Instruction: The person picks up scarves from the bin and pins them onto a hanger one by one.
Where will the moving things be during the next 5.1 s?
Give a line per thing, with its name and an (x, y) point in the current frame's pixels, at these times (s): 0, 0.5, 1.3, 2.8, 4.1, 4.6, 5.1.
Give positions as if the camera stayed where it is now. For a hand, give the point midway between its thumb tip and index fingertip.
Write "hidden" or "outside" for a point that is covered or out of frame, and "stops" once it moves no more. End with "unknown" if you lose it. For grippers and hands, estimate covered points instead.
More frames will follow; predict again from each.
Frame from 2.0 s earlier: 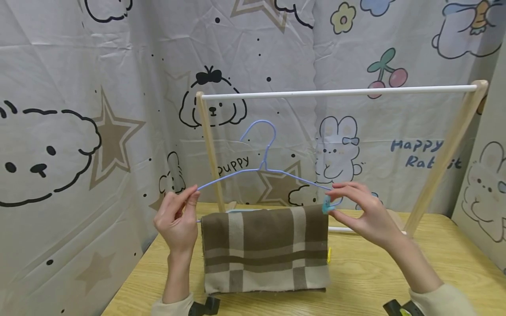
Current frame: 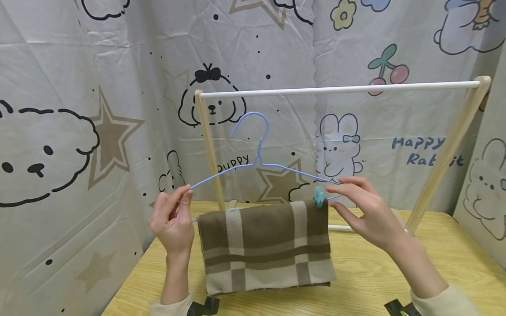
blue wire hanger: (259, 166) (252, 164) (258, 163) (238, 155) (244, 157) (251, 157) (256, 156)
brown plaid scarf: (266, 247) (260, 245) (267, 244) (258, 239) (259, 239) (262, 239) (267, 238)
teal clothespin: (319, 197) (312, 194) (318, 192) (301, 181) (303, 183) (308, 182) (315, 182)
yellow clothespin: (328, 254) (328, 254) hidden (330, 248) (330, 234) (337, 214) (325, 208)
left hand: (192, 188) (185, 188) (194, 188) (177, 187) (182, 187) (188, 187) (191, 187)
right hand: (327, 198) (335, 209) (334, 224) (324, 248) (326, 230) (333, 211) (324, 208)

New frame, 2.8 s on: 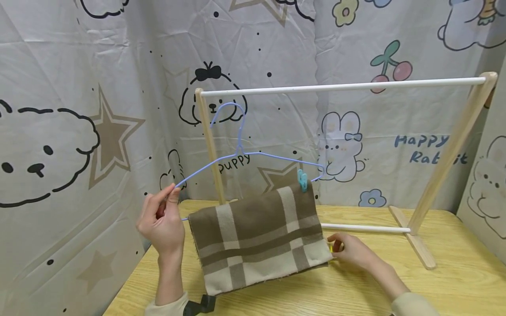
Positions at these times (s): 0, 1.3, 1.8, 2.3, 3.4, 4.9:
blue wire hanger: (240, 154) (246, 156) (252, 156) (258, 155) (252, 148) (272, 154)
brown plaid scarf: (259, 239) (261, 239) (264, 239) (269, 238) (272, 233) (293, 234)
teal clothespin: (303, 180) (305, 182) (310, 181) (317, 181) (324, 170) (345, 179)
yellow clothespin: (332, 248) (332, 233) (340, 213) (328, 208) (285, 198) (223, 204)
left hand: (178, 187) (182, 186) (188, 187) (192, 187) (186, 187) (200, 189)
right hand: (327, 247) (328, 230) (335, 211) (326, 207) (285, 195) (223, 198)

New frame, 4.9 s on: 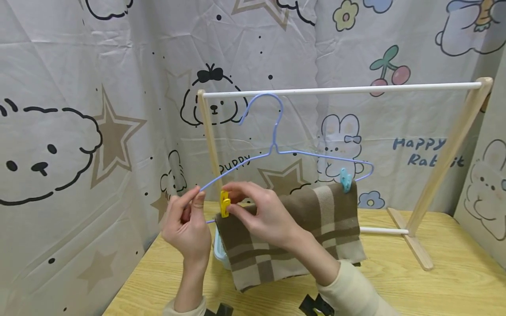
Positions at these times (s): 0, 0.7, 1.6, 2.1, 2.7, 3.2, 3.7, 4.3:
blue wire hanger: (274, 154) (275, 156) (292, 163) (293, 165) (298, 168) (303, 172) (304, 173) (307, 175)
brown plaid scarf: (294, 233) (295, 235) (302, 244) (299, 246) (300, 250) (306, 252) (307, 252) (312, 256)
teal clothespin: (345, 180) (345, 183) (361, 195) (363, 198) (366, 204) (371, 208) (372, 208) (380, 218)
yellow clothespin: (225, 204) (225, 210) (236, 217) (237, 216) (239, 217) (243, 218) stops
left hand: (203, 189) (205, 190) (216, 191) (219, 191) (223, 191) (227, 192) (227, 194) (232, 194)
right hand: (225, 198) (226, 202) (235, 211) (268, 217) (313, 213) (369, 203) (384, 198) (383, 199)

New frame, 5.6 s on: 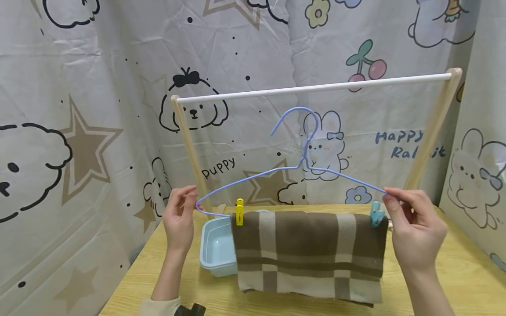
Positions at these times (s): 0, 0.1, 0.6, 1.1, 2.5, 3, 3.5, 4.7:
blue wire hanger: (304, 168) (305, 167) (311, 165) (312, 164) (345, 121) (364, 104) (369, 112) (365, 125)
brown plaid scarf: (309, 255) (310, 254) (314, 253) (316, 253) (357, 216) (370, 205) (378, 204) (367, 205)
teal clothespin: (376, 214) (377, 214) (384, 214) (385, 214) (427, 174) (443, 161) (443, 164) (424, 180)
yellow clothespin: (240, 212) (241, 211) (247, 208) (248, 206) (287, 163) (304, 148) (317, 150) (317, 154)
left hand: (196, 190) (196, 187) (195, 187) (207, 193) stops
right hand: (381, 192) (383, 192) (391, 191) (391, 190) (435, 148) (451, 131) (449, 138) (430, 160)

